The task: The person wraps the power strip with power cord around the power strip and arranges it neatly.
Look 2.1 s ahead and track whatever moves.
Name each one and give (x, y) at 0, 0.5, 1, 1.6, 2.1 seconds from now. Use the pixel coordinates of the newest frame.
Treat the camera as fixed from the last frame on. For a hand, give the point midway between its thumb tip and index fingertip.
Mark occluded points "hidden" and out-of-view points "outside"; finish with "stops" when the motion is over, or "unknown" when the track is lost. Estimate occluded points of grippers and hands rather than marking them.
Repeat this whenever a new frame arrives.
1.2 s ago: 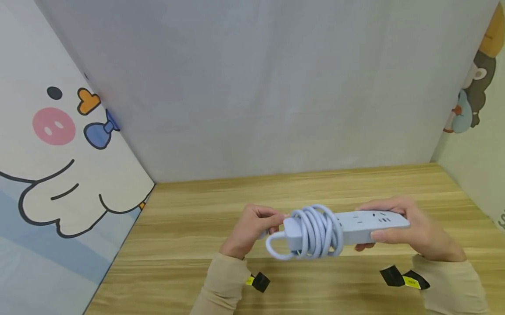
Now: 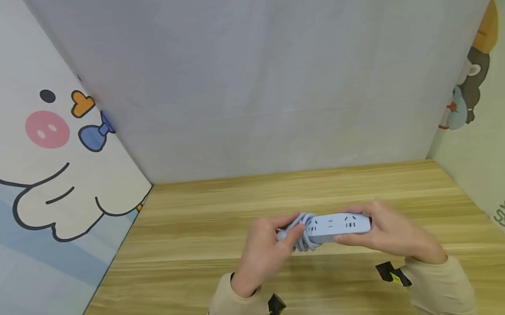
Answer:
light blue power strip with cord: (322, 228) (317, 226) (315, 218) (312, 216) (307, 224)
left hand: (298, 217) (299, 219) (320, 232) (311, 246) (318, 244)
right hand: (326, 229) (317, 228) (316, 220) (314, 214) (315, 223)

